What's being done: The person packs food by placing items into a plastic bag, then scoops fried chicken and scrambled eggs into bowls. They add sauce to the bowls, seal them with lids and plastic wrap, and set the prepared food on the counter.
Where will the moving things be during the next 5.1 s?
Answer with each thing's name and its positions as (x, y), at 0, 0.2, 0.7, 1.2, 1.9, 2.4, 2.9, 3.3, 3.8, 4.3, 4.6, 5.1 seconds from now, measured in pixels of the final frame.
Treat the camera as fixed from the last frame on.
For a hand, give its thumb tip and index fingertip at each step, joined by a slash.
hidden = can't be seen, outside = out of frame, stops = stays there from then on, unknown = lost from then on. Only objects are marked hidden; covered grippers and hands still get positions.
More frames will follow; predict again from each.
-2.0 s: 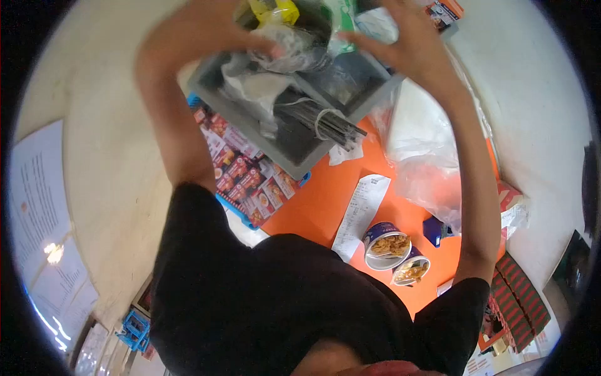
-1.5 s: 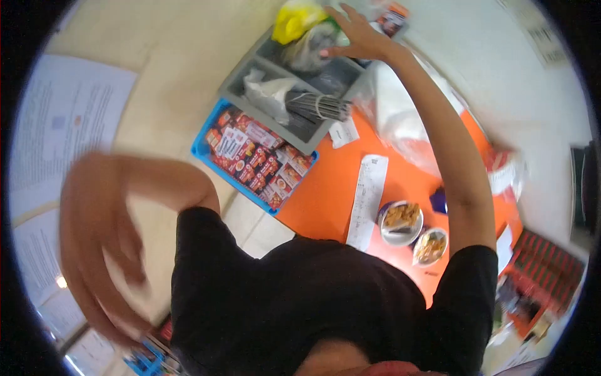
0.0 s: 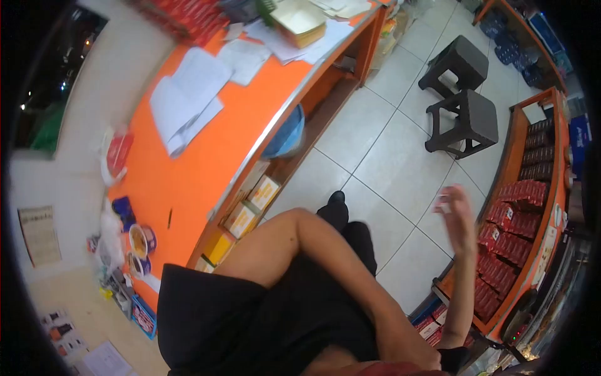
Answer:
stack of clear plastic lids: hidden hidden (306, 61) (274, 58) (336, 80) (349, 89) (344, 96) (345, 98) (329, 96) (332, 101) (339, 110) (342, 118)
clear plastic wrapper: hidden hidden (306, 61) (274, 58) (336, 80) (349, 89) (344, 96) (345, 98) (332, 98) (340, 102) (345, 107) (355, 110)
left hand: outside (421, 149)/(427, 154) (324, 73)/(316, 65) (287, 59)/(278, 52) (323, 78)/(322, 76) (351, 99)/(347, 90) (343, 105)/(340, 104) (345, 110)/(340, 105) (333, 101)/(323, 95) (327, 103)/(331, 100) (334, 106)/(332, 107) (341, 121)/(334, 103)
right hand: (460, 209)/(451, 192) (401, 157)/(396, 157) (327, 101)/(328, 95) (328, 100)/(329, 97) (354, 82)/(342, 79) (357, 90)/(356, 80) (352, 96)/(350, 90) (348, 101)/(353, 91) (342, 104)/(339, 104) (356, 93)/(352, 95) (358, 90)/(353, 92) (376, 96)/(373, 94)

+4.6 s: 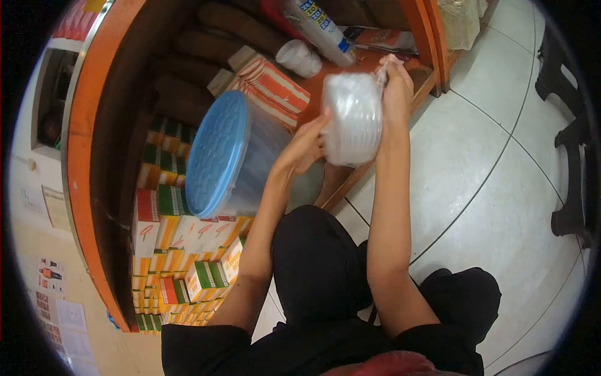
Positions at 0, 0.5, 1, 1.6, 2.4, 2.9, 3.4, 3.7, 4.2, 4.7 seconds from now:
stack of clear plastic lids: (352, 118) (337, 135) (290, 112) (328, 119) (387, 128) hidden hidden (48, 299) (64, 270) (80, 247)
pair of clear plastic lids: hidden hidden hidden hidden hidden hidden hidden hidden (68, 293) (90, 289)
clear plastic wrapper: (362, 105) (376, 108) (295, 111) (325, 116) (286, 54) hidden hidden hidden hidden hidden
left hand: (324, 106)/(339, 111) (325, 144)/(307, 92) (252, 128)/(267, 105) (291, 131)/(303, 122) (282, 22)/(287, 32) (29, 220)/(83, 205) unknown
right hand: (391, 52)/(379, 60) (445, 60)/(438, 57) (418, 89)/(432, 80) (358, 88)/(346, 85) (414, 114)/(399, 113) unknown

